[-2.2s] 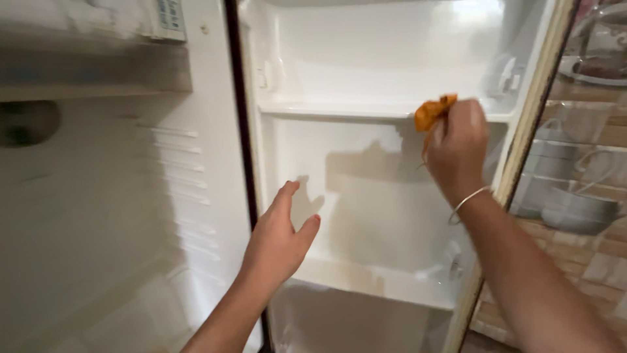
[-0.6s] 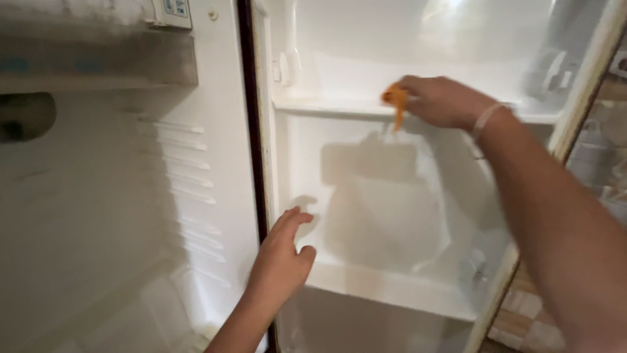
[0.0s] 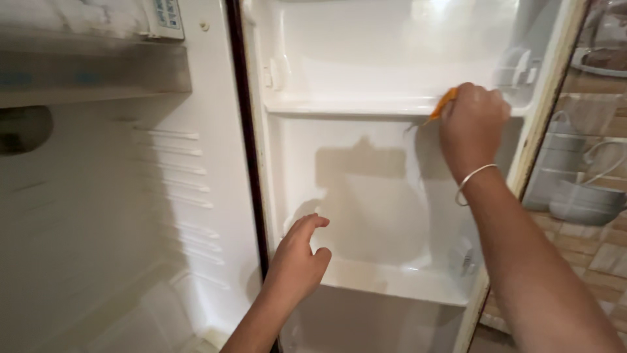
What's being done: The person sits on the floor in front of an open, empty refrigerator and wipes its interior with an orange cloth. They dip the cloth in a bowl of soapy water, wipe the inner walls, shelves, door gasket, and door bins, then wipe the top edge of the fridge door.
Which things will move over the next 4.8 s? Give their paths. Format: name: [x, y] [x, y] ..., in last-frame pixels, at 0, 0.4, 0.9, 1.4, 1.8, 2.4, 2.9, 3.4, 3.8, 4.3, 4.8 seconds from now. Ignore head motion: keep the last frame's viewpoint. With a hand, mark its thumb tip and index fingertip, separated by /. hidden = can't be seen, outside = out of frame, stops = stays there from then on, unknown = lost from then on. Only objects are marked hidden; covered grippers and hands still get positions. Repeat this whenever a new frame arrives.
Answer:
orange cloth: [444, 103] [308, 179] outside outside outside outside outside outside outside [227, 259] [301, 185]
left hand: [323, 251]/[324, 222] [254, 295]/[252, 272] outside outside outside outside outside outside outside [193, 270]/[208, 270] [276, 184]/[278, 177]
right hand: [451, 98]/[455, 104] [315, 170]/[313, 168] outside outside outside outside outside outside [169, 332]/[151, 344] [244, 242]/[226, 242] [320, 161]/[300, 161]

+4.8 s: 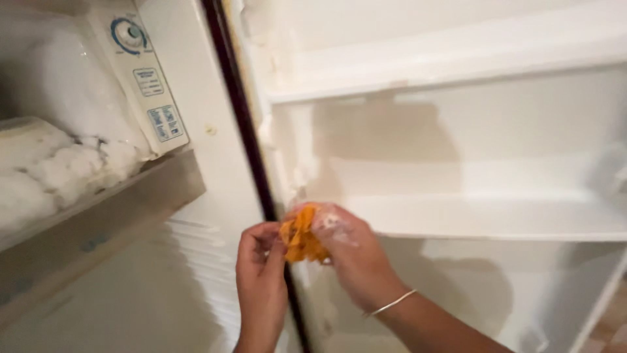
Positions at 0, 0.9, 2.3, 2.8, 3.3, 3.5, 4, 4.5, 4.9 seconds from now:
orange cloth: [303, 236] [518, 132] [540, 128] [510, 124] [582, 158] outside [619, 148] outside outside
left hand: [279, 235]/[281, 226] [381, 200]/[363, 193] [378, 202]/[362, 193] [376, 203]/[363, 193] [378, 202]/[363, 191] [378, 203]/[363, 193] [376, 203]/[362, 194] [376, 198]/[362, 190] [378, 199]/[364, 189]
right hand: [318, 219]/[299, 216] [537, 121]/[550, 114] [542, 135]/[560, 111] [503, 161]/[495, 141] [597, 163]/[594, 152] [626, 122]/[625, 109] [601, 147]/[622, 152] outside outside

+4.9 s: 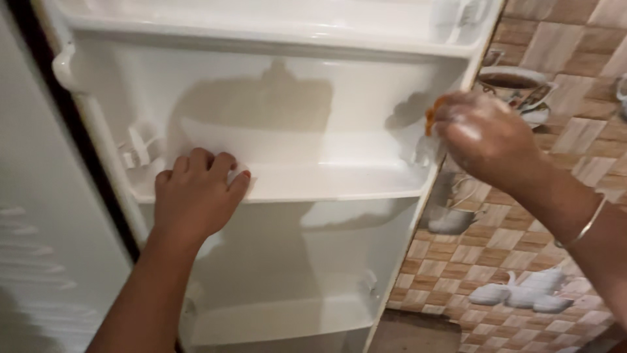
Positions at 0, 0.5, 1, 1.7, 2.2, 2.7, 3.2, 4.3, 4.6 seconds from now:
orange cloth: [433, 117] hidden hidden [383, 168] [300, 162] [285, 159] [355, 136] [43, 65] [33, 113]
left hand: [241, 177]/[227, 165] [239, 176]/[226, 167] [240, 177]/[226, 166] [244, 178]/[228, 167] [242, 173]/[229, 162] [237, 174]/[224, 163] [235, 175]/[222, 167] [228, 175]/[210, 154] [226, 175]/[216, 160]
right hand: [446, 124]/[446, 129] [411, 168]/[408, 154] [398, 185]/[382, 170] [361, 186]/[376, 164] [307, 168]/[303, 169] [294, 167]/[294, 155] [370, 135]/[376, 101] [68, 77]/[40, 56] [57, 130]/[40, 119]

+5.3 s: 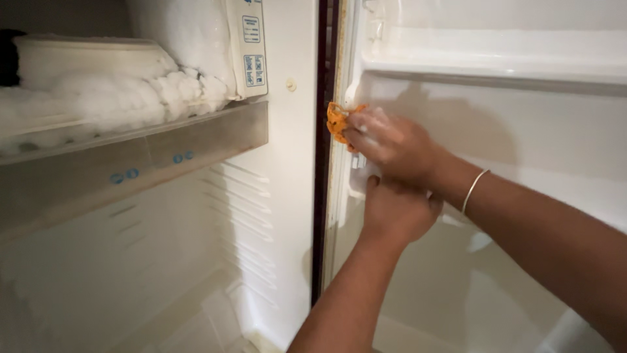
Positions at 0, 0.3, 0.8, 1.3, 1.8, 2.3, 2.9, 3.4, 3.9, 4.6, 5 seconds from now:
orange cloth: [340, 124] [349, 90] [346, 98] [343, 101] [341, 104] [349, 126] [366, 118] [370, 123] [357, 174] [363, 152] [334, 148]
left hand: [438, 194]/[425, 172] [437, 196]/[426, 175] [440, 197]/[424, 173] [438, 193]/[423, 163] [437, 192]/[426, 164] [435, 193]/[422, 166] [437, 195]/[421, 168] [439, 195]/[421, 174] [440, 196]/[424, 193] [428, 211]/[422, 195] [428, 211]/[425, 190]
right hand: [356, 140]/[352, 133] [366, 101]/[355, 88] [367, 100]/[357, 92] [356, 120]/[353, 92] [352, 118]/[348, 96] [365, 129]/[358, 112] [372, 121]/[373, 96] [377, 115]/[367, 101] [375, 187]/[369, 179] [366, 156]/[372, 147] [349, 158]/[350, 149]

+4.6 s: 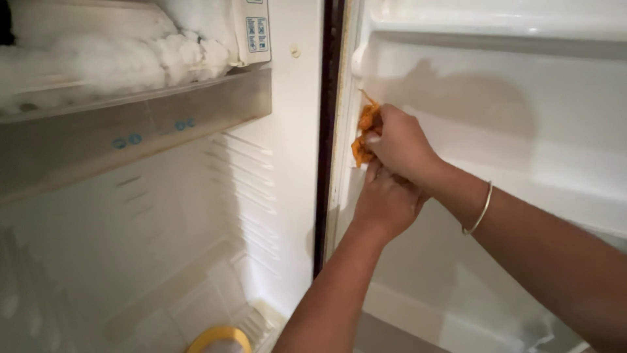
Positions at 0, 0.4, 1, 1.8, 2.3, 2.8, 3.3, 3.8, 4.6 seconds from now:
orange cloth: [366, 129] [337, 123] [369, 137] [334, 134] [342, 183] [344, 140] [380, 155] [443, 159] [390, 156]
left hand: [428, 190]/[424, 174] [429, 190]/[427, 170] [417, 181]/[416, 166] [330, 124]/[327, 118] [341, 179]/[343, 182] [347, 147]/[348, 130] [376, 167]/[377, 166] [447, 178]/[442, 180] [423, 179]/[380, 183]
right hand: [369, 133]/[375, 125] [352, 135]/[353, 126] [385, 149]/[389, 142] [405, 160]/[408, 158] [404, 158]/[407, 163] [405, 153]/[406, 160] [419, 146]/[414, 151] [479, 127]/[483, 125] [464, 132]/[471, 134]

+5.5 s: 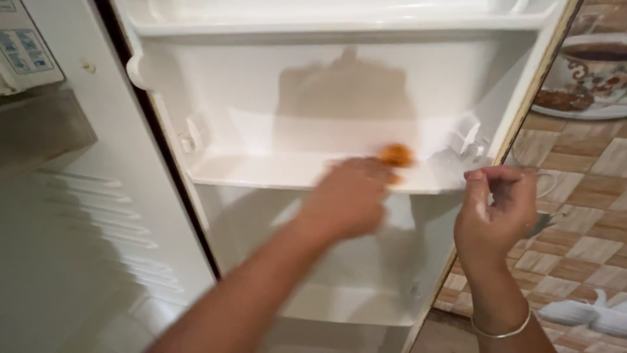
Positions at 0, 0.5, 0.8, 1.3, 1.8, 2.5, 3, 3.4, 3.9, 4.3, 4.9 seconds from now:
orange cloth: [394, 158] [359, 152] [452, 157] [250, 151] [423, 153] [243, 156] [395, 155] [233, 155] [381, 172] [499, 164] outside
left hand: [367, 201]/[383, 182] [358, 207]/[359, 181] [441, 209]/[443, 182] [251, 198]/[251, 163] [414, 200]/[421, 172] [243, 200]/[241, 166] [398, 195]/[397, 165] [243, 187]/[241, 168] [361, 190]/[372, 168] [428, 186]/[426, 177] [348, 192]/[376, 163]
right hand: [477, 173]/[485, 178] [460, 173]/[470, 176] [483, 177]/[483, 178] [468, 174]/[468, 177] [445, 174]/[447, 182] [437, 176]/[443, 184] [437, 173]/[444, 185] [431, 175]/[438, 184] [403, 201]/[420, 165] [503, 183]/[503, 172] outside

